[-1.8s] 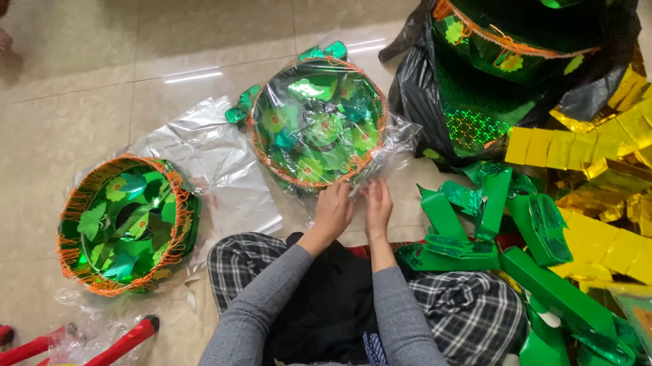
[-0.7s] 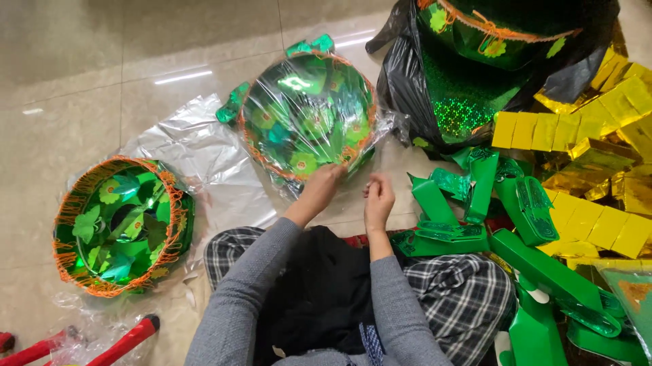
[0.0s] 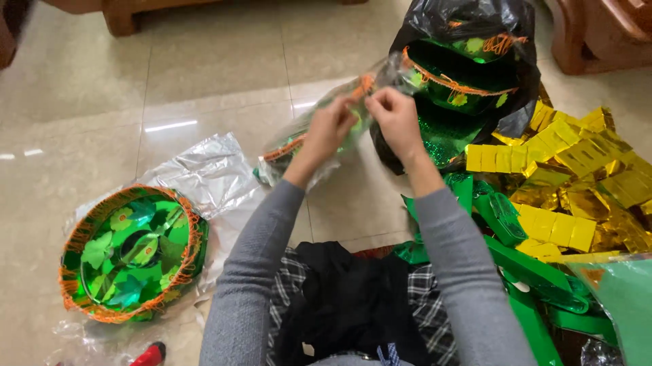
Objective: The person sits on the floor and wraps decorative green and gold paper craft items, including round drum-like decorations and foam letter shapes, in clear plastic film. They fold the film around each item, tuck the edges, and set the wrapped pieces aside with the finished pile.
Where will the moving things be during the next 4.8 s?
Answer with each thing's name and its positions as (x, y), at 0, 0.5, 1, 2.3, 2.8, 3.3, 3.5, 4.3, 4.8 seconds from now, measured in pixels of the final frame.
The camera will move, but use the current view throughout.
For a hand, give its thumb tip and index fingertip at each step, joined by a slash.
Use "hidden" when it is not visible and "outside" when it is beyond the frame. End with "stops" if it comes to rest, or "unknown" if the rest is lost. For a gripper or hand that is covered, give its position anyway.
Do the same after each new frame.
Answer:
green orange-fringed paper hat in clear bag: (321, 132) (338, 172) (356, 178) (347, 174) (340, 162) (334, 164) (330, 170) (342, 169) (343, 180)
left hand: (356, 120)/(358, 102) (366, 98)/(359, 102) (356, 99)/(354, 105) (362, 113)/(357, 107) (355, 66)/(350, 75) (343, 97)/(324, 98) (332, 113)/(330, 112) (314, 142)/(303, 148) (357, 143)/(352, 132)
right hand: (365, 101)/(368, 106) (352, 84)/(357, 89) (389, 101)/(396, 106) (348, 75)/(350, 83) (348, 49)/(356, 59) (336, 104)/(347, 107) (349, 104)/(341, 101) (369, 123)/(373, 124) (346, 133)/(349, 133)

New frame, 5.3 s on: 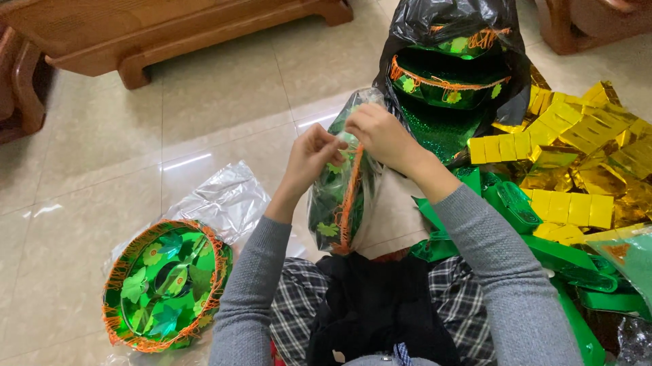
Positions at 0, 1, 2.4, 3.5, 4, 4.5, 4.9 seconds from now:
green orange-fringed paper hat in clear bag: (342, 183) (348, 190) (373, 146) (217, 177) outside stops
left hand: (339, 142)/(337, 139) (344, 146)/(338, 147) (306, 236)/(302, 228) (215, 252)/(219, 251) (91, 281)/(102, 286) (277, 264)/(263, 258) (268, 253)/(267, 253)
right hand: (344, 128)/(348, 127) (349, 144)/(346, 143) (434, 112)/(442, 112) (331, 222)/(329, 204) (344, 242)/(340, 238) (362, 249)/(357, 246) (360, 251)/(357, 251)

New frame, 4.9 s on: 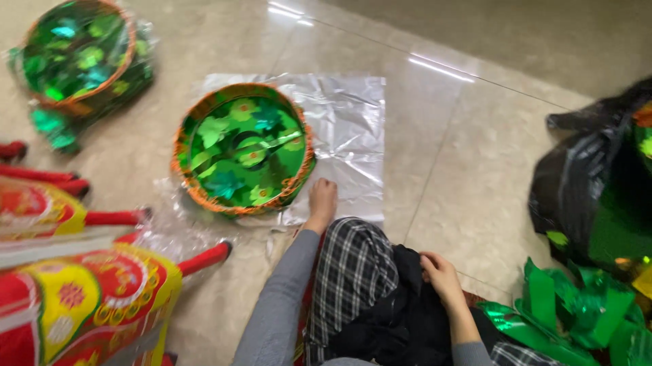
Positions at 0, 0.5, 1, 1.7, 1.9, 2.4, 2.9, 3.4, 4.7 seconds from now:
round green paper hat with orange fringe: (243, 149) (245, 151) (212, 152) (206, 156) stops
stack of clear plastic bags: (334, 137) (332, 146) (366, 159) (373, 162) stops
single clear plastic bag: hidden hidden (365, 154) (407, 167) (389, 172) (391, 169) (386, 168) (372, 159) (390, 195)
left hand: (335, 190)/(333, 190) (303, 186)/(304, 184) (268, 177)/(270, 180) (411, 199)/(409, 199) (392, 176)/(392, 176) (425, 244)/(423, 240) (414, 217)/(412, 210) (419, 211)/(413, 202) (323, 184)/(328, 186)
right hand: (422, 259)/(417, 255) (357, 205)/(371, 196) (443, 213)/(445, 215) (418, 211)/(420, 220) (422, 229)/(422, 234) (455, 195)/(439, 197) (445, 203)/(442, 206) (425, 192)/(421, 200) (487, 211)/(485, 211)

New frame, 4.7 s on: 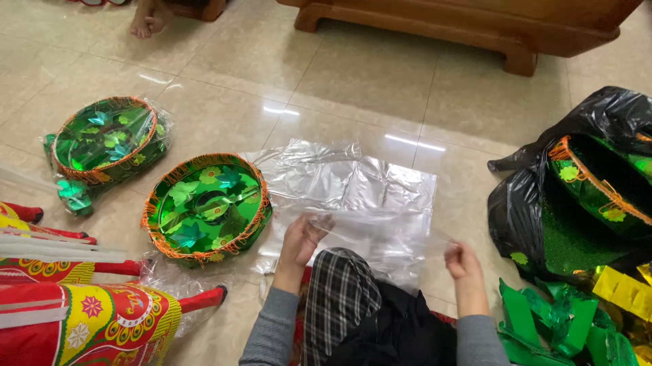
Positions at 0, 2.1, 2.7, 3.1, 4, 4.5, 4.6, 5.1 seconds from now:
single clear plastic bag: (367, 226) (410, 251) (452, 143) (447, 223) (451, 243) (458, 246) (461, 252) (468, 236)
flat green paper garment packet: hidden outside outside outside outside outside outside (409, 352)
left hand: (309, 213)/(312, 213) (339, 232)/(352, 226) (368, 217)/(371, 190) (383, 230)/(382, 209) (391, 243)/(396, 227) (401, 250)/(411, 234) (405, 254)/(426, 227) (401, 252)/(417, 229)
right hand: (453, 239)/(451, 240) (492, 253)/(486, 244) (510, 238)/(506, 230) (564, 312)/(559, 306) outside unknown

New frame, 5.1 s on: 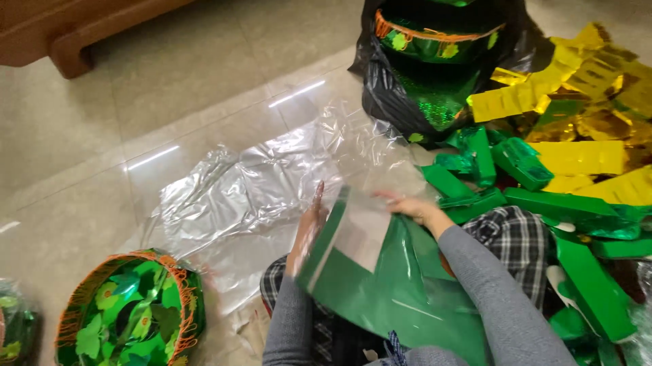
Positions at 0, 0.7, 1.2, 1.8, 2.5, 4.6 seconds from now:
single clear plastic bag: (362, 158) (347, 150) (367, 193) (321, 109) (351, 143) (324, 163)
flat green paper garment packet: (392, 280) (366, 232) (382, 226) (339, 120) (316, 142) (303, 152)
left hand: (325, 214)/(321, 185) (300, 222)/(292, 192) (285, 235)/(282, 206) (184, 163)/(198, 130) (311, 245)/(318, 216) (333, 196)/(341, 194)
right hand: (383, 208)/(377, 195) (407, 183)/(419, 169) (447, 170)/(449, 160) (445, 17)/(432, 6) (435, 140)/(440, 111) (321, 164)/(314, 150)

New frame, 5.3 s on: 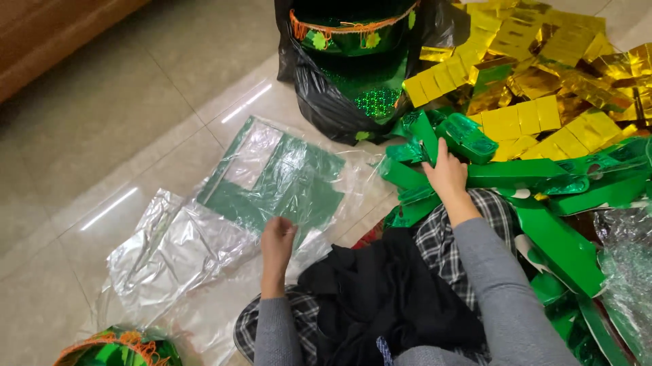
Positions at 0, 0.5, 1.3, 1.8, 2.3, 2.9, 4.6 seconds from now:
single clear plastic bag: (295, 193) (291, 190) (292, 182) (285, 178) (309, 179) (309, 185) (292, 193)
flat green paper garment packet: (273, 181) (273, 181) (273, 181) (273, 181) (280, 179) (290, 184) (286, 186)
shiny green paper shoe: (426, 138) (353, 226) (251, 149) (247, 141) (251, 128) stops
left hand: (297, 228)/(289, 224) (295, 215)/(298, 212) (295, 229)/(319, 220) (300, 224)/(321, 215) (293, 244)/(302, 214) (281, 239)/(273, 241) (424, 231)/(416, 197)
right hand: (423, 164)/(443, 137) (372, 228)/(367, 214) (272, 142)/(280, 131) (243, 171)/(239, 149) (285, 147)/(285, 135) (302, 131)/(304, 133) outside

